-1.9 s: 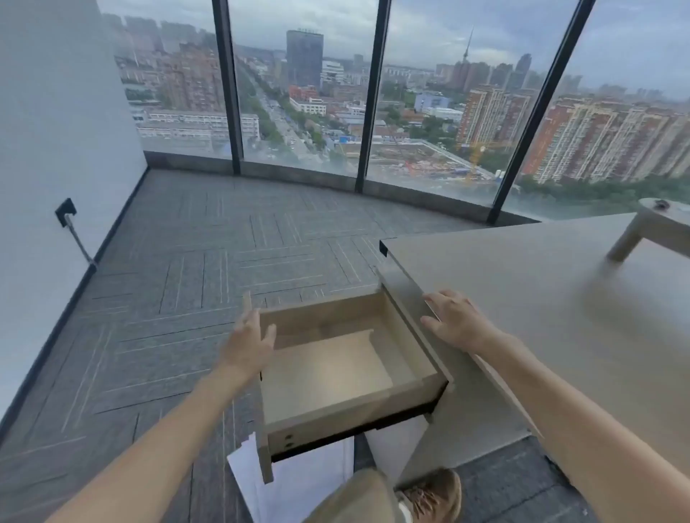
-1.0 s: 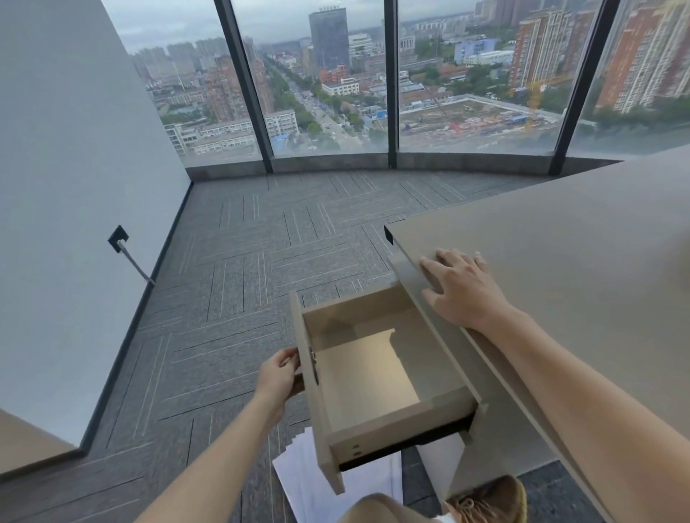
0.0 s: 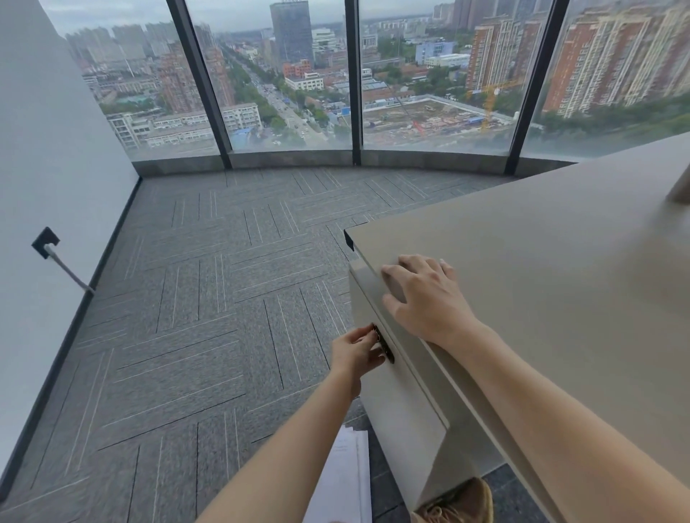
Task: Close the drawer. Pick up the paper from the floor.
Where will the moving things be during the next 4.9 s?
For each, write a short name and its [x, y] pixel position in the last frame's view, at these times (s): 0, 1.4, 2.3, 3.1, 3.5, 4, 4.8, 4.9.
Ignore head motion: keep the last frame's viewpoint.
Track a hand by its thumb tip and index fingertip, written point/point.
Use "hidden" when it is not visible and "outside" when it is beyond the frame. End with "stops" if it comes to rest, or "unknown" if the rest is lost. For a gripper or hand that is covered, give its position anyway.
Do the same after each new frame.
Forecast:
beige wooden drawer: [397, 352] [403, 335] stops
stack of white printed papers: [341, 480] [341, 480] [341, 480] [341, 480] [341, 480] [316, 496] stops
left hand: [377, 335]/[379, 330] [369, 330]/[377, 342] [200, 437]/[186, 458] [212, 468]/[203, 473] [245, 480]/[235, 476] [260, 510]/[248, 509] [288, 504]/[266, 492] [292, 502]/[269, 490]
right hand: [385, 293]/[382, 266] [386, 294]/[384, 271] [289, 426]/[299, 377] [280, 446]/[289, 423] [310, 452]/[318, 439] [333, 476]/[348, 456] [327, 486]/[345, 461] [321, 488]/[340, 462]

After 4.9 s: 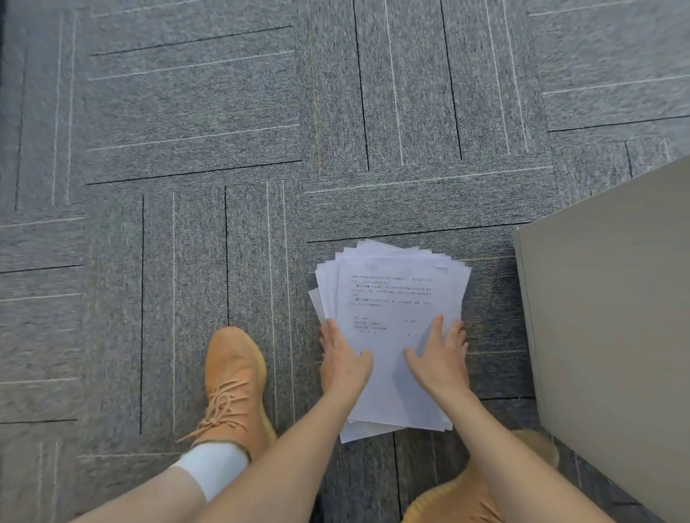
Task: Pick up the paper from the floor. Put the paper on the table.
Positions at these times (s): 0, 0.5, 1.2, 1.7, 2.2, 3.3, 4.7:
stack of white printed papers: [392, 336] [398, 335] [381, 341] [389, 350] [377, 267] hidden hidden
left hand: [364, 352]/[328, 319] [368, 346]/[339, 323] [353, 349]/[344, 344] [355, 348]/[354, 340] [273, 295]/[295, 245] unknown
right hand: [409, 345]/[445, 315] [407, 350]/[452, 325] [424, 347]/[437, 327] [439, 343]/[438, 340] [482, 272]/[472, 252] unknown

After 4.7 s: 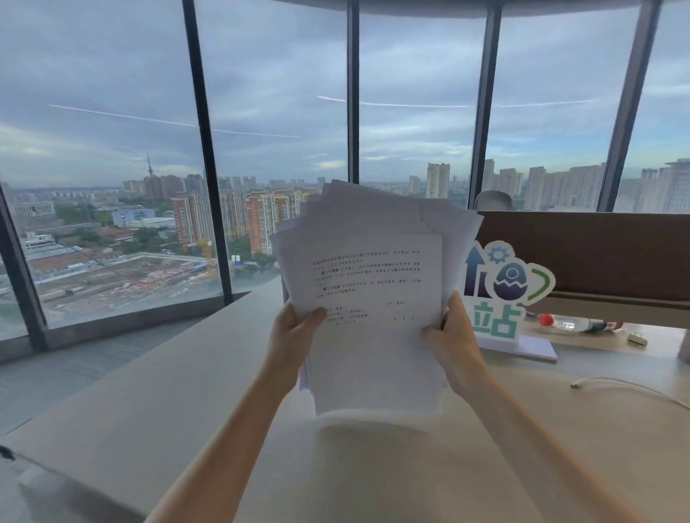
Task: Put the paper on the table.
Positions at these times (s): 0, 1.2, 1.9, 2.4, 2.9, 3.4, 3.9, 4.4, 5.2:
stack of white printed papers: [375, 302] [373, 334] [373, 325] [373, 326] [373, 324] [317, 350] [275, 355] [272, 336] [272, 336]
left hand: [321, 318]/[325, 299] [335, 340]/[336, 325] [325, 349]/[333, 332] [327, 361]/[337, 347] [319, 357]/[332, 349] [267, 361]/[274, 353] [231, 357]/[239, 351] [230, 334]/[234, 333] [233, 325]/[235, 323]
right hand: [432, 338]/[424, 298] [404, 331]/[414, 309] [414, 334]/[414, 319] [414, 354]/[413, 337] [414, 351]/[412, 340] [362, 349]/[349, 343] [317, 353]/[308, 352] [301, 341]/[301, 332] [302, 327]/[309, 330]

